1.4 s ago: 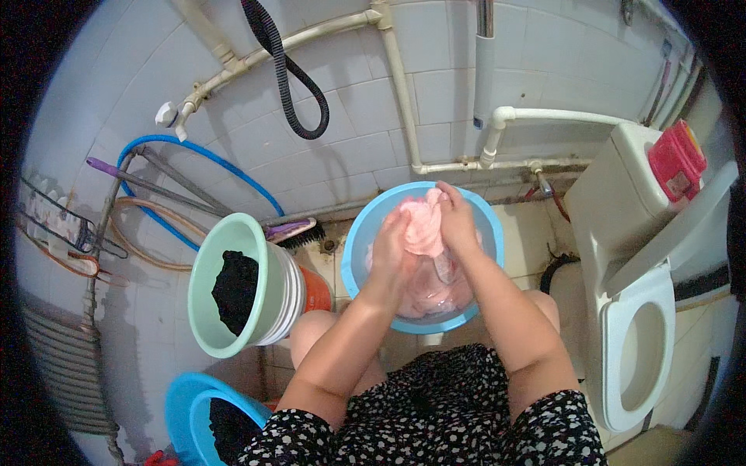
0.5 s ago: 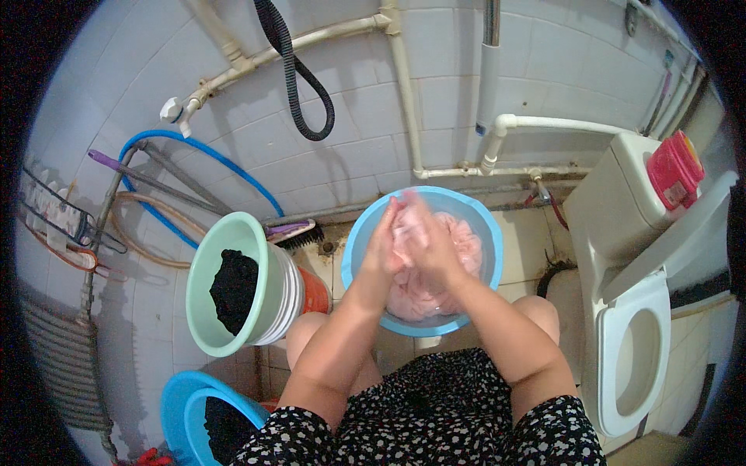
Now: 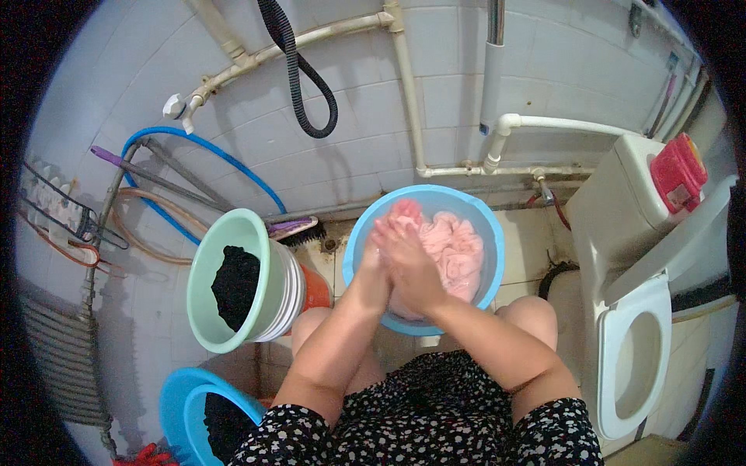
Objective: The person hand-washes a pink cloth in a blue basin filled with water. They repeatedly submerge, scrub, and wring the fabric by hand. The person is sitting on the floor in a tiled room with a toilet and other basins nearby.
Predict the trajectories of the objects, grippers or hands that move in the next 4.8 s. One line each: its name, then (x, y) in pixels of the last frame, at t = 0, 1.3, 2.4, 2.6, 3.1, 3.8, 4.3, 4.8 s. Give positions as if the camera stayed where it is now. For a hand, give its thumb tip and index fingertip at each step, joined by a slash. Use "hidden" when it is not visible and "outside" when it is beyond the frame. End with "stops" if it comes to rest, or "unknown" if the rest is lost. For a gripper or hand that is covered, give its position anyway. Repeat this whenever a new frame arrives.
pink cloth: (441, 250) (423, 255) (392, 244) (398, 243) (442, 215) (420, 243) (432, 252) (423, 254)
left hand: (385, 218)/(400, 200) (409, 204)/(423, 203) (309, 180)/(313, 184) (291, 184)/(303, 177) (362, 199)/(391, 185) (374, 185)/(386, 183) (416, 199)/(423, 191) (407, 206)/(420, 204)
right hand: (386, 255)/(376, 233) (419, 212)/(417, 187) (399, 266)/(403, 236) (424, 228)/(425, 210) (503, 134)/(487, 102) (448, 244)/(444, 206) (444, 230)/(440, 202) (406, 249)/(414, 215)

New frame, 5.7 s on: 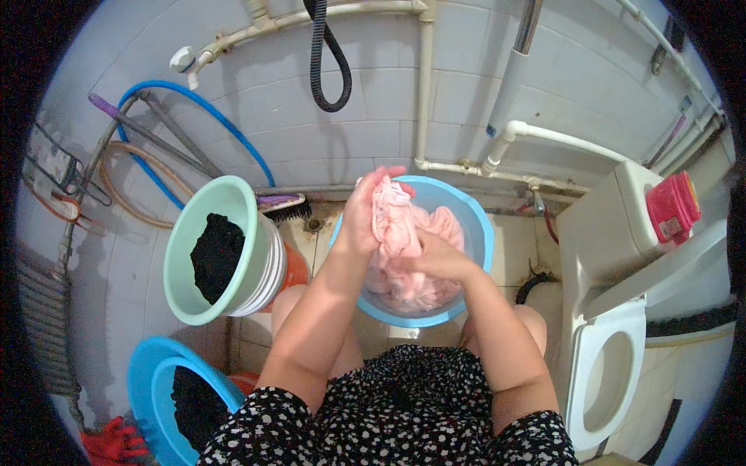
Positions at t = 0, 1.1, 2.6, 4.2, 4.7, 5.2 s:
pink cloth: (406, 242) (419, 249) (401, 235) (408, 247) (415, 249) (431, 237)
left hand: (380, 170)/(399, 172) (414, 205)/(427, 200) (350, 159)/(364, 157) (403, 205)/(416, 201) (380, 181)/(417, 183) (403, 186)/(406, 185)
right hand: (396, 262)/(392, 229) (419, 214)/(431, 214) (387, 267)/(392, 223) (408, 220)/(407, 199) (417, 211)/(435, 186) (508, 170)/(493, 163)

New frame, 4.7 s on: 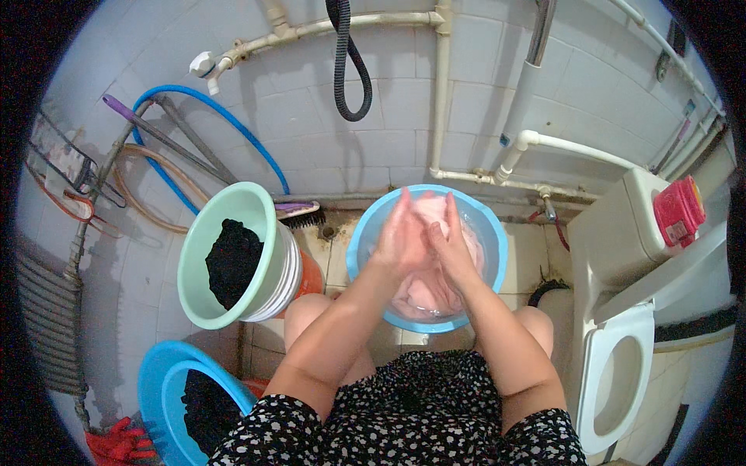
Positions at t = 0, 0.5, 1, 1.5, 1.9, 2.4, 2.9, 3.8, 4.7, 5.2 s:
pink cloth: (431, 256) (448, 244) (461, 246) (432, 258) (433, 258) (435, 255) (453, 248) (435, 250) (437, 254) (447, 252)
left hand: (397, 190)/(433, 191) (419, 195)/(421, 194) (449, 210)/(481, 225) (425, 200)/(441, 198) (421, 210)/(435, 205) (420, 208)/(431, 207) (455, 204)/(473, 208) (403, 192)/(422, 201) (418, 205)/(443, 213) (452, 209)/(478, 231)
right hand: (433, 219)/(450, 195) (521, 179)/(506, 172) (559, 178)/(548, 176) (440, 215)/(449, 190) (433, 205)/(437, 186) (451, 197)/(440, 198) (489, 200)/(478, 185) (485, 201)/(474, 200) (460, 199)/(456, 199) (506, 200)/(495, 191)

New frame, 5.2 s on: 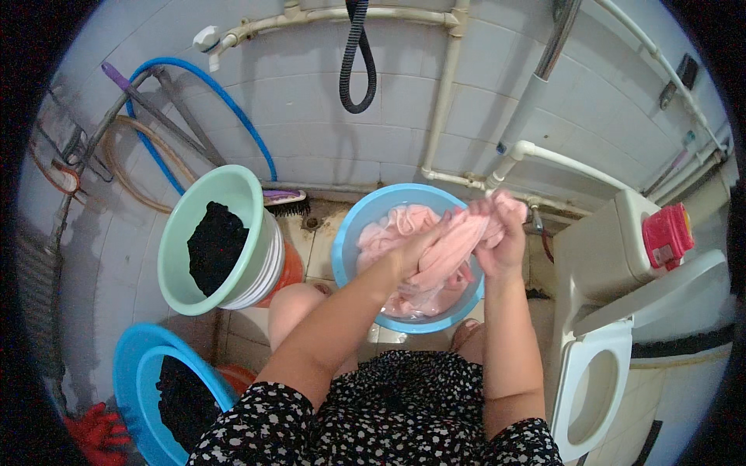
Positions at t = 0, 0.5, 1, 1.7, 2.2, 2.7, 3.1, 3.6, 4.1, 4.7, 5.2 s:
pink cloth: (436, 254) (417, 252) (408, 248) (425, 258) (430, 254) (420, 254) (420, 254) (417, 256) (418, 258) (402, 241) (390, 235)
left hand: (444, 211)/(467, 235) (419, 205)/(442, 200) (406, 208)/(427, 201) (412, 199)/(429, 190) (415, 194)/(448, 197) (433, 218)/(443, 210) (428, 212)/(439, 210) (425, 200)/(442, 199) (427, 206)/(434, 195) (372, 165)/(393, 161) (326, 163)/(350, 151)
right hand: (501, 207)/(491, 197) (408, 239)/(423, 200) (423, 215)/(430, 189) (437, 213)/(437, 198) (443, 210)/(450, 189) (451, 201)/(451, 185) (437, 206)/(444, 189) (448, 209)/(445, 200) (459, 194)/(442, 194) (392, 281)/(409, 219) (416, 229)/(425, 209)

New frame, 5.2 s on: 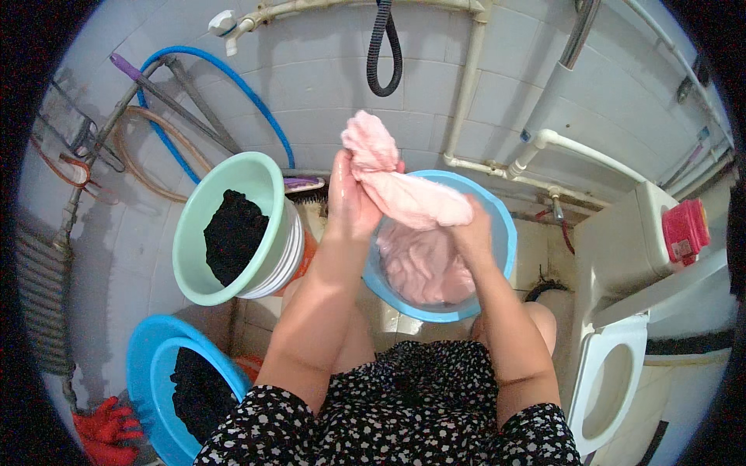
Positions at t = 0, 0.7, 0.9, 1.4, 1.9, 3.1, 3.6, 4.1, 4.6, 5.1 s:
pink cloth: (417, 221) (444, 238) (449, 242) (443, 237) (457, 248) (442, 244) (439, 247) (436, 235) (453, 235) (441, 238)
left hand: (352, 147)/(377, 135) (431, 186)/(448, 187) (445, 198)/(454, 205) (420, 163)/(432, 168) (429, 171)/(443, 176) (433, 179)/(452, 187) (437, 198)/(453, 198) (390, 148)/(418, 157) (415, 196)/(414, 173) (395, 148)/(410, 146)
right hand: (442, 216)/(451, 195) (440, 222)/(457, 203) (462, 207)/(468, 206) (475, 202)/(475, 195) (443, 209)/(444, 176) (471, 214)/(484, 185) (449, 204)/(456, 208) (488, 184)/(477, 193) (567, 182)/(544, 174) (488, 214)/(489, 208)

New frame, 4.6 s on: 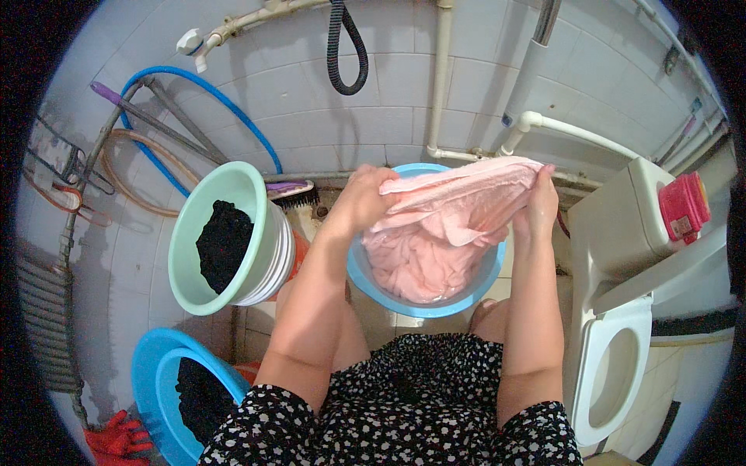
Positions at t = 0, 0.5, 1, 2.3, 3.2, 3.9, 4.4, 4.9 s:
left hand: (394, 191)/(392, 169) (367, 146)/(383, 142) (385, 163)/(402, 169) (415, 176)/(430, 164) (454, 193)/(439, 154) (435, 182)/(459, 184) (439, 199)/(457, 194) (437, 175)/(434, 157)
right hand: (552, 164)/(528, 158) (471, 204)/(474, 197) (454, 190)/(444, 179) (411, 212)/(412, 174) (521, 159)/(507, 147) (545, 179)/(537, 167) (441, 178)/(449, 156) (454, 190)/(452, 180)

